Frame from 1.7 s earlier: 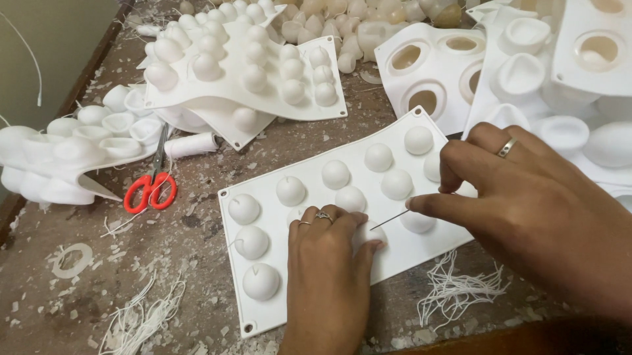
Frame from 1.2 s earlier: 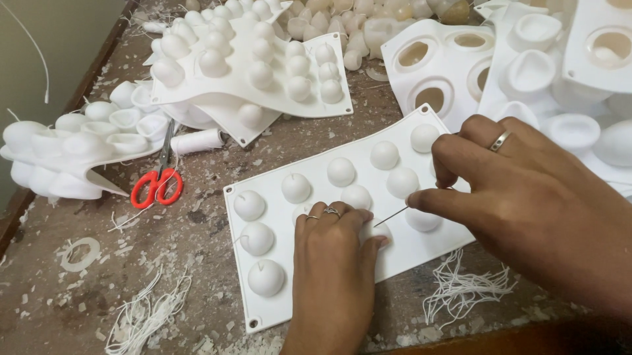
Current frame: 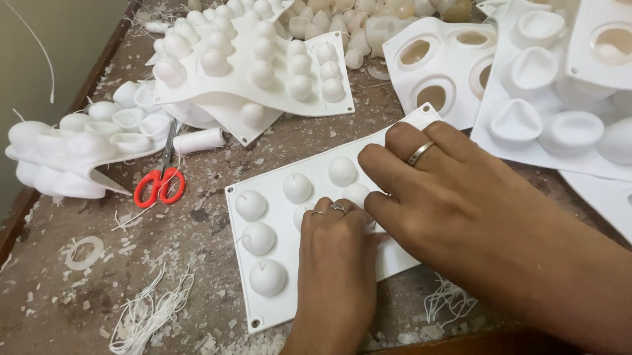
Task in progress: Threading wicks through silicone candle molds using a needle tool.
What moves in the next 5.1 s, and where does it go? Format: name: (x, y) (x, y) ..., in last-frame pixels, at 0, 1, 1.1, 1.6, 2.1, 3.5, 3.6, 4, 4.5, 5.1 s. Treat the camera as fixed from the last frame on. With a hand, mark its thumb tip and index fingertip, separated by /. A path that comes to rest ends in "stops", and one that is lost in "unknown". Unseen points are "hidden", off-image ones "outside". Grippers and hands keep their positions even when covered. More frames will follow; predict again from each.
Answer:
white silicone mold with fifteen round domes: (357, 199) (359, 197) (359, 197) (361, 197) (370, 194) (357, 201) (359, 190) (358, 179) (343, 186) (340, 190)
left hand: (378, 237)/(374, 223) (375, 233)/(372, 223) (372, 234)/(373, 222) (388, 227)/(365, 216) (373, 187)/(356, 192) (407, 231)/(346, 182) (410, 245)/(375, 200) (347, 204)/(350, 187) (378, 240)/(368, 222) (377, 243)/(363, 223)
right hand: (415, 218)/(393, 200) (416, 207)/(394, 194) (412, 210)/(396, 200) (403, 224)/(383, 187) (403, 252)/(411, 239) (452, 288)/(455, 259) (455, 271)/(456, 240) (404, 239)/(408, 203) (390, 236)/(378, 229) (389, 228)/(388, 242)

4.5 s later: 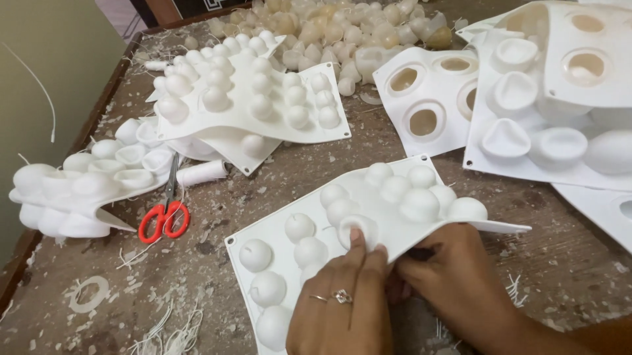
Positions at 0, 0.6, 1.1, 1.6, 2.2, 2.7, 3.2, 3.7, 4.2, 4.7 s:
white silicone mold with fifteen round domes: (345, 214) (340, 217) (348, 213) (346, 210) (351, 216) (345, 209) (349, 213) (346, 216) (344, 220) (352, 227)
short white wick: hidden hidden hidden hidden hidden (344, 215) (353, 222) (340, 228) hidden hidden
left hand: (381, 267)/(371, 250) (381, 269)/(367, 251) (379, 272)/(319, 216) (397, 271)/(327, 217) (358, 260)/(348, 237) (362, 240)/(326, 205) (373, 255)/(341, 215) (368, 248)/(323, 204) (372, 249)/(318, 206) (374, 312)/(346, 225)
right hand: (392, 260)/(380, 253) (391, 251)/(391, 266) (388, 244)/(389, 267) (392, 253)/(392, 265) (388, 252)/(383, 262) (389, 252)/(390, 272) (395, 251)/(396, 267) (391, 259)/(394, 277) (390, 259)/(406, 288) (450, 257)/(456, 238)

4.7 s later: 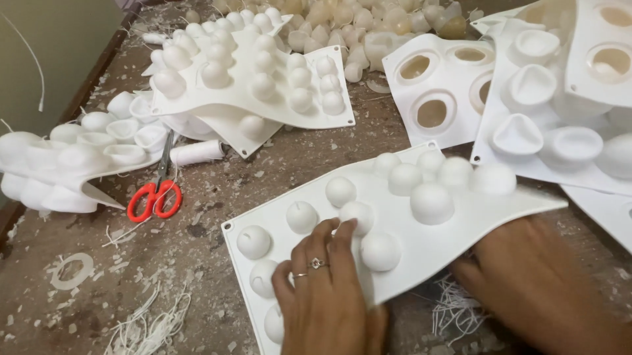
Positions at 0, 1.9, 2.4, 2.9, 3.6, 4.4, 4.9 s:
white silicone mold with fifteen round domes: (355, 218) (374, 202) stops
left hand: (375, 307)/(349, 216) (400, 251)/(423, 259) (445, 255)/(444, 261) (431, 267)/(433, 255) (508, 324)/(502, 297) (525, 341)/(504, 293) (534, 352)/(521, 304)
right hand: (456, 253)/(463, 233) outside/(612, 324) outside (504, 276)/(477, 255) (541, 292)/(515, 267) (552, 273)/(545, 260) (534, 278)/(529, 266)

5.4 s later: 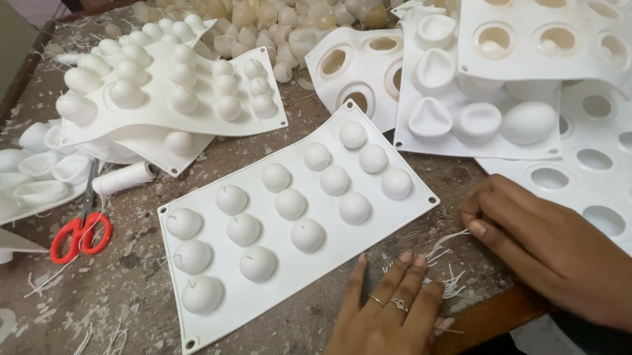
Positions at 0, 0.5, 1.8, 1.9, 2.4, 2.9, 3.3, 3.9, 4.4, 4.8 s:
short white wick: (449, 239) (440, 252) (448, 267) (448, 268) (450, 262) (411, 264) (432, 274) (432, 269) (410, 260) hidden
left hand: (450, 319)/(431, 284) (428, 281)/(406, 244) (427, 304)/(421, 291) (424, 304)/(415, 291) (430, 295)/(422, 280) (414, 276)/(408, 290) (406, 271)/(399, 289) (403, 265)/(392, 284) (391, 256)/(405, 274) (380, 258)/(403, 244)
right hand: (477, 222)/(473, 221) (463, 239)/(460, 239) (461, 241)/(454, 247) (464, 242)/(447, 234) (474, 231)/(468, 235) (420, 311)/(421, 192) (423, 287)/(412, 260) (423, 286)/(411, 258) (430, 251)/(427, 240) (389, 268)/(380, 251)

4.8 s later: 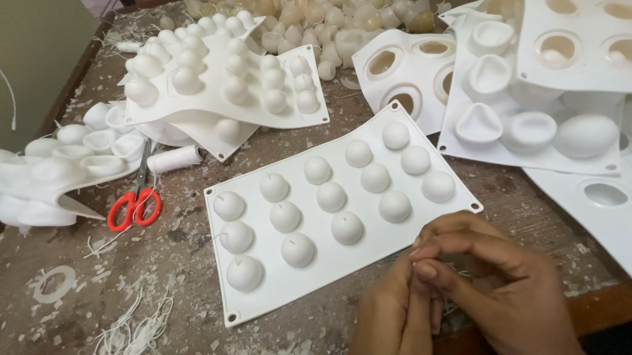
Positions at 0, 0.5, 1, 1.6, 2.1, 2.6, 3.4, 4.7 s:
left hand: (422, 260)/(443, 249) (423, 264)/(441, 253) (423, 266)/(439, 243) (423, 275)/(431, 252) (421, 276)/(425, 255) (419, 286)/(409, 256) (423, 290)/(408, 282) (335, 213)/(322, 185)
right hand: (427, 271)/(418, 254) (426, 275)/(420, 262) (426, 276)/(423, 265) (428, 278)/(423, 265) (425, 286)/(422, 270) (427, 296)/(418, 274) (450, 329)/(452, 299) (346, 128)/(351, 134)

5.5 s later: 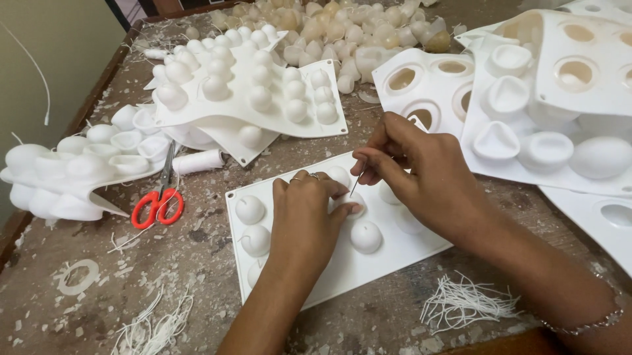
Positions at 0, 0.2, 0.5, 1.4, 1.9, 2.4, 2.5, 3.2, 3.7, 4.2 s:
white silicone mold with fifteen round domes: (351, 206) (351, 206) (351, 208) (353, 209) (354, 209) (354, 208) (354, 208) (352, 196) stops
thin metal needle: (355, 183) (356, 181) (357, 184) (357, 187) (358, 185) (354, 189) (352, 190) (340, 167) (331, 169) hidden
short white wick: hidden hidden hidden hidden hidden hidden hidden hidden (324, 157) (341, 172)
left hand: (357, 210)/(344, 197) (356, 210)/(345, 200) (356, 211)/(344, 199) (359, 212)/(347, 201) (362, 212)/(347, 202) (359, 206)/(349, 197) (358, 208)/(348, 198) (356, 189)/(339, 181) (347, 182)/(340, 183) (353, 188)/(344, 187)
right hand: (367, 155)/(373, 156) (369, 154)/(375, 155) (368, 154)/(376, 157) (368, 156)/(375, 158) (369, 154)/(377, 157) (357, 164)/(365, 165) (351, 171)/(360, 171) (429, 169)/(417, 192) (400, 246)/(385, 239) (381, 226)/(382, 201)

